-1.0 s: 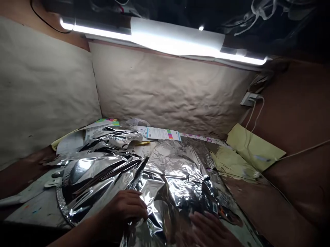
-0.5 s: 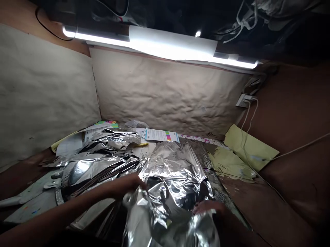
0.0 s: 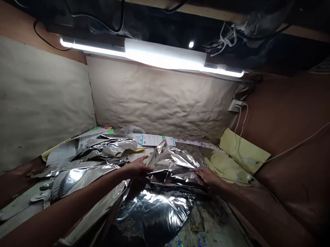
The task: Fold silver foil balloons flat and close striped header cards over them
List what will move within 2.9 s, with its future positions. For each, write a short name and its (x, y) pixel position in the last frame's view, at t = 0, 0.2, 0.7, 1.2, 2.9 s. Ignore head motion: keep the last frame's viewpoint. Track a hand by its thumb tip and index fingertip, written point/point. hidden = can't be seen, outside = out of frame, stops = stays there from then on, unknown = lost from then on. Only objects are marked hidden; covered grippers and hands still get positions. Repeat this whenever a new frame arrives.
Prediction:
large silver foil balloon: (90, 175) (90, 175) (90, 175) (90, 175) (92, 183)
left hand: (155, 169)/(153, 157) (155, 175)/(146, 156) (160, 169)/(153, 150) (159, 173)/(149, 151) (134, 155)/(135, 146)
right hand: (192, 168)/(199, 179) (193, 167)/(199, 176) (198, 162)/(202, 172) (200, 181)/(196, 174) (180, 185)/(173, 182)

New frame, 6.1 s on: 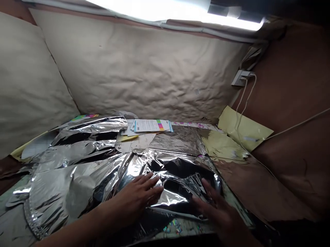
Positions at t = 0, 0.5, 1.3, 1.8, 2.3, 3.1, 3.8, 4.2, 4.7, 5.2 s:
silver foil balloon: (180, 184) (177, 186) (181, 178) (176, 182) (174, 185) (165, 192) (160, 192) (163, 191) (163, 200) (165, 204)
left hand: (151, 204)/(165, 192) (149, 231)/(161, 197) (169, 192)/(173, 168) (171, 200)/(172, 173) (162, 207)/(164, 184) (158, 156)/(154, 152) (156, 170)/(160, 159) (161, 188)/(163, 161) (161, 195)/(165, 163) (159, 198)/(163, 163)
right hand: (206, 212)/(196, 196) (209, 198)/(201, 199) (203, 180)/(202, 171) (182, 197)/(182, 174) (185, 195)/(182, 173) (163, 187)/(153, 168) (162, 171)/(156, 160) (159, 149)/(161, 150) (160, 163)/(158, 149) (183, 240)/(165, 199)

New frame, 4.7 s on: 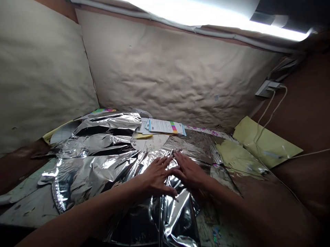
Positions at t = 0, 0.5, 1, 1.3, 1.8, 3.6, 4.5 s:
silver foil balloon: (178, 204) (182, 209) (191, 203) (189, 183) (185, 183) (195, 197) (194, 186)
left hand: (177, 199)/(181, 166) (175, 202)/(178, 166) (175, 204)/(184, 171) (179, 194)/(179, 169) (175, 199)/(176, 193) (180, 194)/(185, 197) (193, 198)/(188, 173)
right hand: (176, 166)/(174, 151) outside/(183, 204) (192, 226)/(184, 218) (187, 188)/(187, 192) (190, 195)/(185, 189) (203, 212)/(196, 193) (206, 180)/(210, 163)

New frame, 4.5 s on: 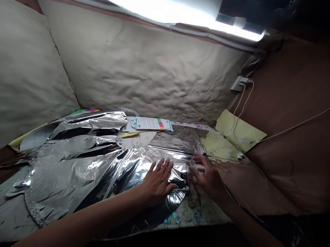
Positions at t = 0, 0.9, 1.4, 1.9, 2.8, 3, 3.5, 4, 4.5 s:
silver foil balloon: (178, 175) (193, 147) (200, 134) (184, 138) (180, 141) (176, 143) (172, 149) stops
striped printed card sleeve: (153, 124) (153, 124) (154, 125) (167, 156) (163, 158) (163, 158) (157, 158) (151, 155) (146, 153)
left hand: (177, 185)/(173, 164) (176, 217)/(186, 208) (152, 133)/(150, 129) (160, 173)/(160, 150) (159, 173)/(156, 145) (158, 173)/(156, 145) (158, 174)/(158, 142) (159, 166)/(162, 144) (159, 168)/(160, 142)

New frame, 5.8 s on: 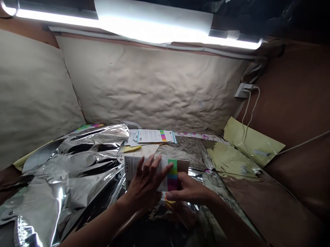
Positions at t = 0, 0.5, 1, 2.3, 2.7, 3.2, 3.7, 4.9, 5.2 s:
striped printed card sleeve: (156, 174) (162, 171) (146, 185) (146, 182) (145, 184) (142, 186) (144, 184) (147, 184) (147, 189)
left hand: (166, 189)/(171, 164) (163, 176)/(143, 140) (142, 157)/(145, 154) (143, 158)/(142, 148) (142, 155)/(147, 152) (144, 158)/(148, 160) (141, 154)/(146, 153) (143, 156)/(142, 151) (141, 156)/(143, 155)
right hand: (169, 197)/(164, 190) (170, 161)/(165, 154) (149, 156)/(147, 153) (152, 155)/(153, 152) (151, 157)/(153, 155) (147, 158)/(151, 159) (151, 152)/(153, 148) (149, 160)/(148, 160) (149, 162)/(145, 163)

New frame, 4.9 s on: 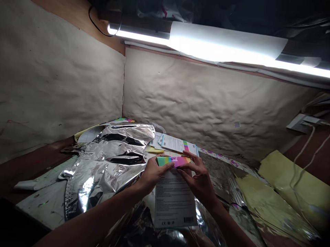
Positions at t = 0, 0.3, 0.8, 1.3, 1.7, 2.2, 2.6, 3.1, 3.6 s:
striped printed card sleeve: (174, 193) (174, 198) (169, 197) (173, 191) (179, 198) (177, 202) (191, 179) (194, 174) (180, 200)
left hand: (176, 163)/(172, 157) (174, 162)/(173, 161) (174, 166)/(171, 160) (175, 160)/(175, 162) (183, 172)/(181, 174) (185, 177)/(180, 177) (196, 183)/(196, 183) (204, 182)/(195, 180) (194, 196)/(189, 179)
right hand: (180, 169)/(178, 169) (179, 171)/(175, 171) (177, 171)/(180, 160) (183, 165)/(178, 163) (186, 171)/(186, 173) (194, 174)/(187, 165) (214, 180)/(203, 184) (202, 172)/(194, 171) (204, 180)/(195, 176)

